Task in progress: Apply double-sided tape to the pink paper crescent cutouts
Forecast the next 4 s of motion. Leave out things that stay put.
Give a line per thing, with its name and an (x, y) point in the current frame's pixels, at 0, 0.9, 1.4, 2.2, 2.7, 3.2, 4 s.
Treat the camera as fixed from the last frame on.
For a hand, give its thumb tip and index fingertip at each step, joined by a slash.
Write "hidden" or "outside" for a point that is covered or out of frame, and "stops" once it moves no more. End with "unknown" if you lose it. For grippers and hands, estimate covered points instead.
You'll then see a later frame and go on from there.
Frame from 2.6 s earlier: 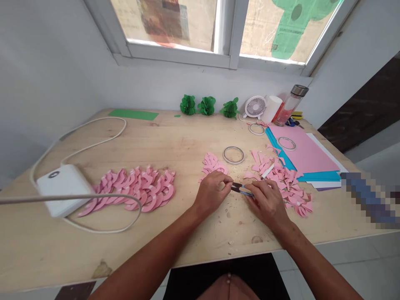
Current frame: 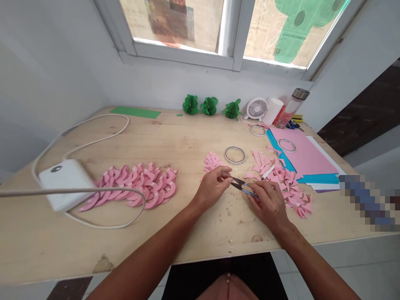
small thread snips with blue handles: (244, 187) (243, 192) (243, 191) (243, 194) (244, 187) (248, 184) (253, 183)
left hand: (232, 179)/(233, 175) (233, 183)/(233, 187) (234, 182)/(236, 184) (234, 182)/(234, 187) (228, 170)/(226, 174) (249, 197)/(243, 206) (261, 236)/(244, 240)
right hand: (252, 194)/(248, 186) (250, 196)/(246, 189) (249, 196)/(246, 189) (247, 198)/(244, 190) (252, 194)/(250, 185) (254, 192)/(252, 183) (257, 189)/(256, 180)

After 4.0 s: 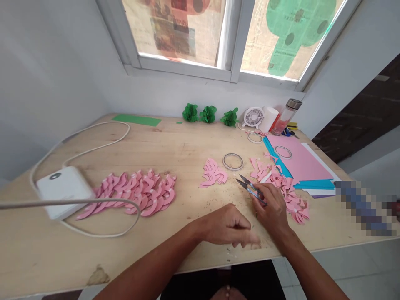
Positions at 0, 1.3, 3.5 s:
small thread snips with blue handles: (251, 188) (270, 182) (270, 174)
clear water bottle with metal lid: (286, 117) (286, 117) (305, 105)
left hand: (259, 241)/(242, 246) (231, 190)/(230, 195) (234, 185)/(235, 196)
right hand: (255, 195)/(254, 186) (274, 185)/(275, 186) (296, 106)/(311, 100)

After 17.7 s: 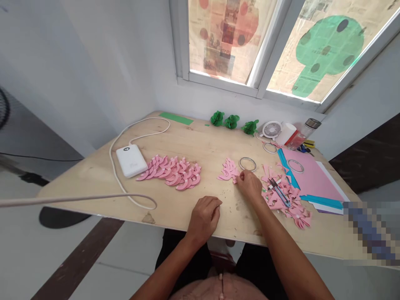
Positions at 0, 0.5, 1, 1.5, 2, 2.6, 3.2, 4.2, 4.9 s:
small thread snips with blue handles: (279, 193) (279, 193) (279, 193) (279, 193) (279, 193) (277, 190) (276, 189) (251, 170) (245, 171)
pink paper crescent cutout: (235, 178) (236, 178) (238, 179) (240, 182) (237, 182) (232, 185) (232, 186) (238, 178) (227, 193)
left hand: (217, 208)/(223, 206) (217, 202)/(222, 199) (233, 183)/(236, 175) (240, 178)/(241, 177) (247, 174)/(244, 176) (243, 173)/(239, 175) (242, 173)/(238, 175) (236, 177)/(239, 179) (230, 181)/(231, 184)
right hand: (240, 178)/(241, 179) (241, 179)/(241, 181) (246, 183)/(245, 179) (251, 185)/(250, 179) (249, 184)/(248, 178) (283, 184)/(281, 184) (276, 187)/(277, 186) (250, 170)/(250, 167) (245, 172)/(243, 168)

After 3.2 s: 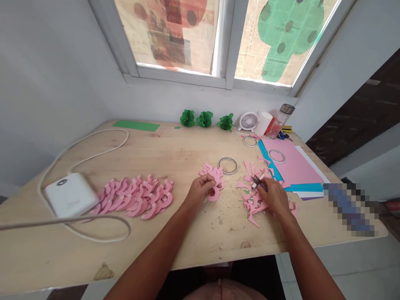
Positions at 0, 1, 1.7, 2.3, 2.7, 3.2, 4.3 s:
small thread snips with blue handles: (261, 184) (233, 171) (226, 173) (248, 165) (250, 165) (255, 163) (253, 169)
pink paper crescent cutout: (214, 193) (218, 181) (210, 202) hidden hidden hidden hidden
left hand: (218, 183)/(215, 186) (213, 188)/(216, 189) (207, 195)/(208, 197) (217, 190)/(219, 192) (233, 174)/(233, 175) (233, 172)/(235, 174) (229, 178)/(234, 171)
right hand: (260, 186)/(261, 184) (229, 174)/(229, 170) (223, 178)/(222, 173) (244, 167)/(243, 163) (247, 166)/(246, 163) (251, 163)/(249, 161) (244, 168)/(244, 169)

